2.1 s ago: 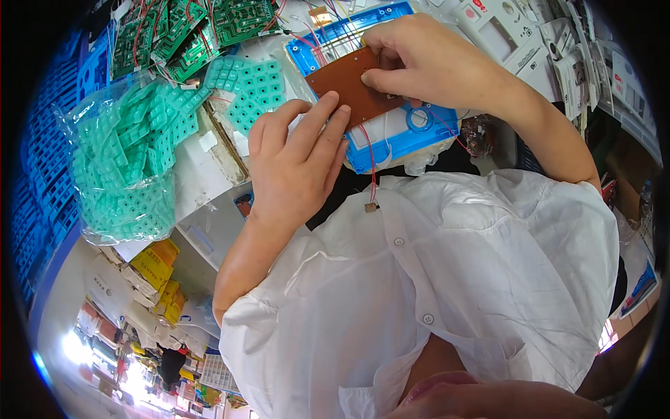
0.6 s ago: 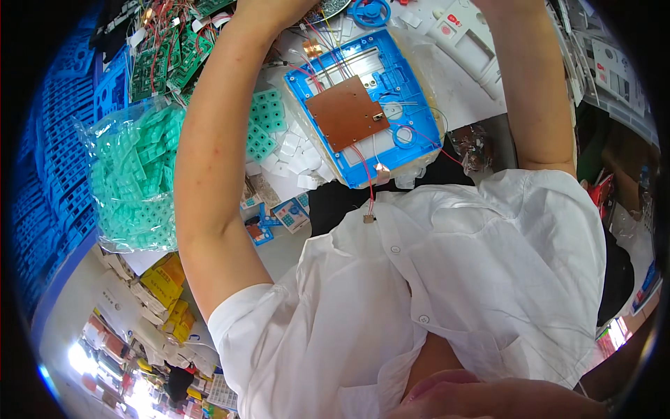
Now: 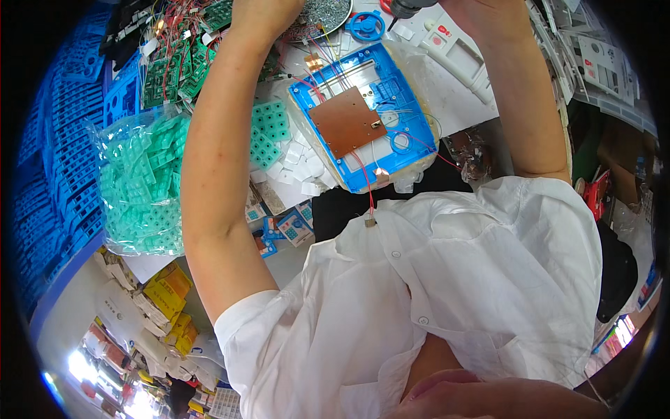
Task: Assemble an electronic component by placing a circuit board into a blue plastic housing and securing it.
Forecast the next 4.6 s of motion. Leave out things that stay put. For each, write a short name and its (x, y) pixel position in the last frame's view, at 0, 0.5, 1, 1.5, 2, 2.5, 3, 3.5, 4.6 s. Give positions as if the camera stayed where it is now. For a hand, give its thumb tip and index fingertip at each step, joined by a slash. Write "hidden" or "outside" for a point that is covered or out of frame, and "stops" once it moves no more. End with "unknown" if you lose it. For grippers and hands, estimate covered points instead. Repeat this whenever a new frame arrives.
brown circuit board: (347, 123) (372, 124) (360, 120) (346, 116) (341, 121) (331, 124) (332, 126) (344, 125) (344, 125)
gray electric screwdriver: (410, 5) (538, 45) (545, 43) (518, 21) (490, 73) (463, 127) (471, 106) (472, 44) (466, 22)
left hand: outside (375, 103)/(370, 95) (374, 105)/(375, 94) outside (347, 127)/(341, 116) (348, 143)/(348, 134) (354, 146)/(355, 140) (315, 39)/(310, 33) (291, 29)/(280, 31)
right hand: outside (566, 43)/(512, 5) (550, 67)/(509, 31) (462, 14)/(445, 2) (388, 138)/(385, 108) (354, 179)/(364, 157) (457, 175)/(409, 126) (405, 84)/(393, 71) (446, 63)/(407, 33)

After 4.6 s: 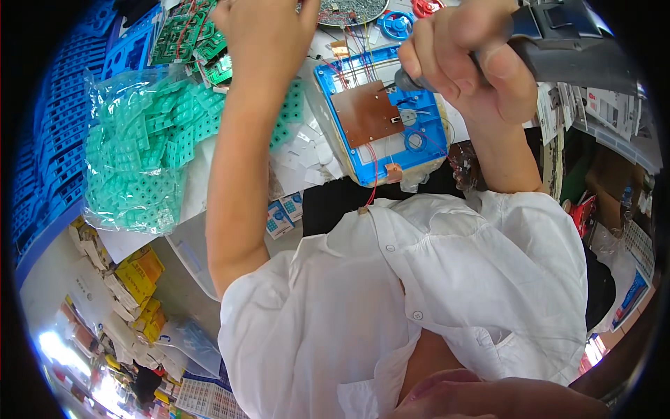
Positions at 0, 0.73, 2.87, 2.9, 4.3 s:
gray electric screwdriver: (534, 50) (548, 75) hidden hidden hidden
left hand: (326, 11)/(313, 11) (355, 95)/(350, 91) (370, 212)/(362, 214) (363, 208)/(355, 209) (379, 178)/(375, 165)
right hand: (514, 79)/(475, 41) (543, 101)/(502, 61) (454, 117)/(463, 83) (441, 132)/(442, 108) (398, 173)/(395, 163)

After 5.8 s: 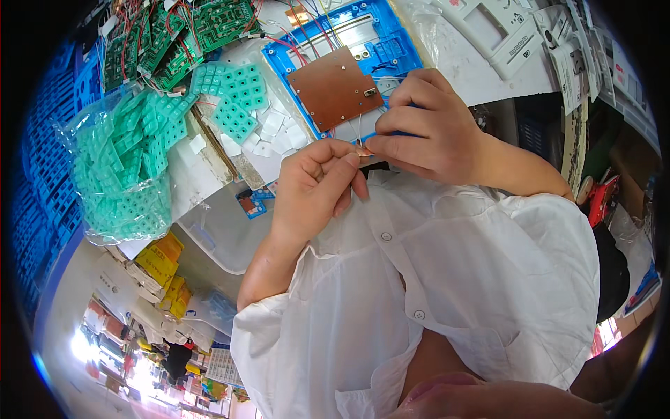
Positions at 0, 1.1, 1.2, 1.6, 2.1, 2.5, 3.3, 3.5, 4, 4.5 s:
small copper-colored wired component: (363, 151) (378, 147) (378, 146) (379, 144) (374, 138) (373, 135) (372, 136) (370, 137) (360, 130) (355, 133)
left hand: (352, 155)/(364, 158) (372, 153)/(368, 155) (373, 152)/(369, 153) (373, 152)/(370, 152) (366, 148)/(365, 143) (362, 144)/(363, 138) (375, 119)/(369, 134) (367, 127)/(362, 133) (353, 132)/(342, 133) (349, 135)/(334, 146)
right hand: (384, 153)/(386, 147) (392, 150)/(385, 138) (392, 149)/(384, 138) (392, 141)/(384, 136) (395, 136)/(384, 133) (388, 134)/(386, 129) (398, 131)/(392, 131) (398, 130)/(388, 130) (396, 145)/(380, 134) (392, 145)/(378, 134)

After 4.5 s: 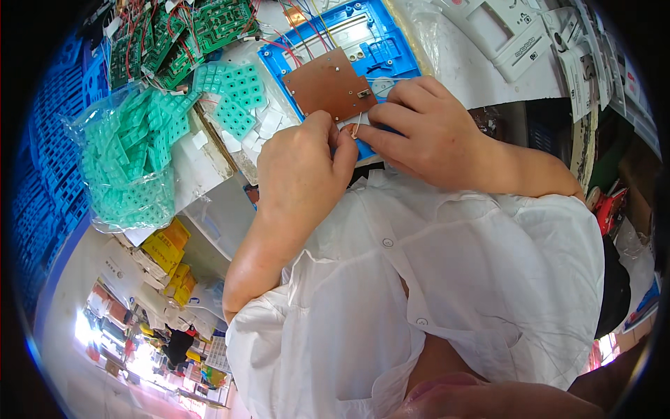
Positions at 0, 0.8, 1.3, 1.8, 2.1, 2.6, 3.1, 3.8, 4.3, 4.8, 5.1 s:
red wire with metal contact: hidden hidden (304, 149) (307, 145) (295, 132) (266, 146) (281, 125) (347, 121) (391, 122) (394, 133) (405, 137)
small copper-colored wired component: (350, 133) (345, 130) (344, 133) (331, 136) (332, 131) (329, 132) (330, 135) hidden hidden hidden hidden
left hand: (346, 134)/(331, 145) (336, 141)/(324, 147) (278, 154)/(276, 153) (302, 159)/(296, 156) (280, 133)/(274, 137) (282, 136)/(285, 142) (292, 130)/(294, 129) (350, 135)/(343, 126) (380, 156)/(386, 140) (376, 153)/(373, 125) (382, 153)/(397, 132)
right hand: (388, 146)/(374, 135) (384, 176)/(358, 135) (391, 173)/(362, 135) (372, 168)/(340, 136) (378, 164)/(337, 137) (376, 155)/(339, 137) (376, 164)/(341, 126) (388, 132)/(368, 100) (426, 136)/(422, 125) (425, 144)/(424, 135) (423, 145)/(423, 140)

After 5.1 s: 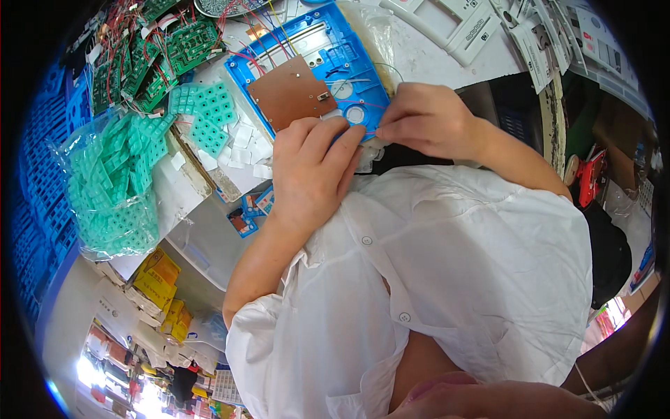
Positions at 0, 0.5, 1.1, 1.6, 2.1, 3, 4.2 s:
red wire with metal contact: (370, 133) (385, 124) (387, 121) (343, 130) stops
left hand: (351, 153)/(361, 128) (360, 158)/(379, 130) (359, 159)/(382, 126) (342, 136)/(341, 111) (300, 101)/(278, 67) (301, 98)/(277, 53) (302, 129)/(300, 80)
right hand: (389, 138)/(387, 132) (398, 129)/(391, 124) (396, 118)/(397, 108) (356, 58)/(351, 37) (295, 48)/(296, 37) (318, 56)/(311, 49) (340, 67)/(346, 62)

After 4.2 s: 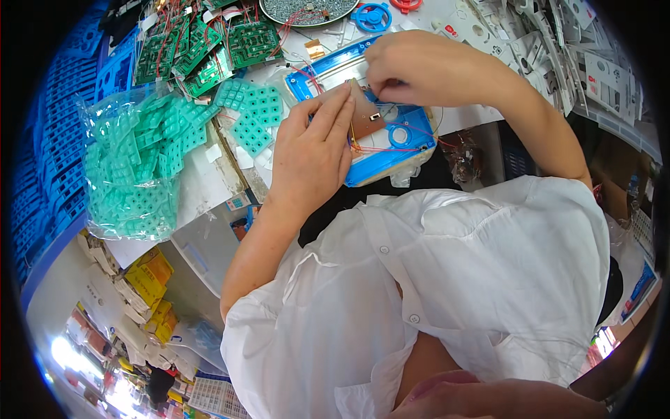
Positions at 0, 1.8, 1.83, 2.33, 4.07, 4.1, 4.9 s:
left hand: (341, 144)/(350, 99) (299, 66)/(289, 60) (300, 63)/(291, 58) (355, 80)/(351, 76) (342, 99)/(343, 91) (346, 105)/(347, 97) (342, 73)/(336, 72)
right hand: (387, 94)/(392, 91) (387, 101)/(376, 86) (386, 102)/(378, 88) (389, 107)/(372, 86) (387, 181)/(377, 166) (389, 177)/(379, 162) (373, 121)/(369, 94)

